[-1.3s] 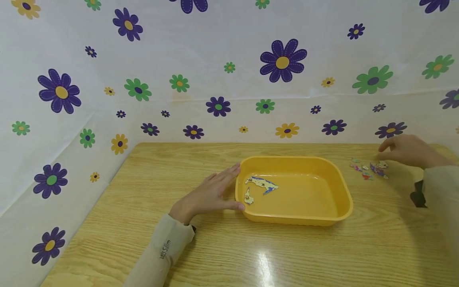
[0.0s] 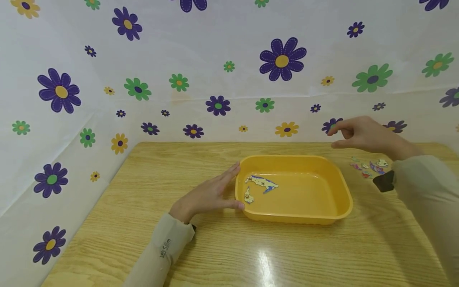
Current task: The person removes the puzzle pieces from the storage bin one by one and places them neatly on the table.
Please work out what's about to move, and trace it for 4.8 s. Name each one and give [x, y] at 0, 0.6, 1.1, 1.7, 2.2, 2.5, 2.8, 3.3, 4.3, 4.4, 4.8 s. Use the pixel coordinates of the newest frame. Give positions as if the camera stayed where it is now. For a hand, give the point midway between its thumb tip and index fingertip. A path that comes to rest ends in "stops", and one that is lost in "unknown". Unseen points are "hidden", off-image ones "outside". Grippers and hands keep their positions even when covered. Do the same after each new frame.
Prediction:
right hand: [327, 143] [306, 146] [287, 149] [275, 156] [265, 167] [260, 174] [255, 180] [251, 189] [252, 197] [252, 197] [254, 192]

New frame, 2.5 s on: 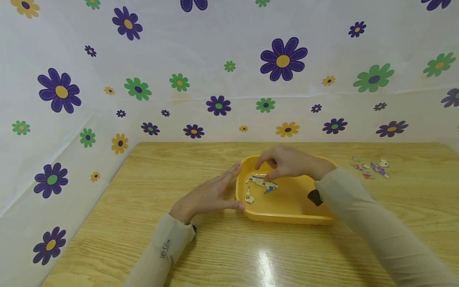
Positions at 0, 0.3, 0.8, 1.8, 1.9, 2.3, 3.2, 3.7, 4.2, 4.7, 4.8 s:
narrow cream puzzle piece: [249, 197] [249, 197] [249, 197] [249, 196] [249, 196] [250, 193] [271, 166] [285, 160] [300, 155] [316, 150] [319, 150]
right hand: [260, 174] [256, 181] [252, 189] [252, 198] [252, 197] [254, 192] [272, 168] [284, 162] [298, 158] [313, 153] [316, 153]

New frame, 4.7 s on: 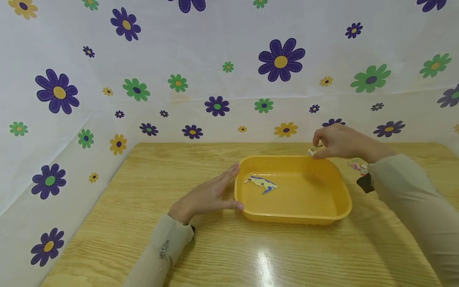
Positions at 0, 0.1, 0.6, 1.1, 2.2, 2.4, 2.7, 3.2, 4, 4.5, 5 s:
narrow cream puzzle piece: [314, 150] [317, 150] [333, 149] [345, 149] [361, 153] stops
right hand: [311, 153] [314, 153] [331, 152] [344, 152] [364, 152] [366, 150] [364, 147] [352, 142] [322, 138] [311, 142] [296, 148]

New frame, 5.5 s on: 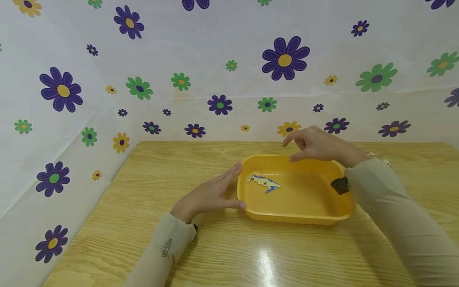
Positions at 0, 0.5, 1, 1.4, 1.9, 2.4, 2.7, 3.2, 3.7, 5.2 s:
blue and cream whale-shaped puzzle piece: [265, 183] [265, 183] [265, 183] [265, 183] [263, 181] [263, 181] [263, 181] [263, 182] [264, 183] [283, 158]
right hand: [286, 154] [275, 163] [269, 171] [267, 178] [265, 184] [264, 184] [265, 184] [264, 185] [268, 185] [286, 164]

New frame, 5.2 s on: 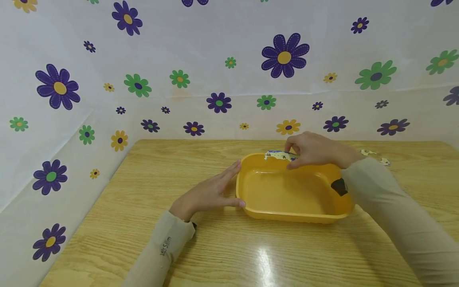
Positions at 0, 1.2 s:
blue and cream whale-shaped puzzle piece: [283, 155] [328, 143]
right hand: [285, 162] [330, 149]

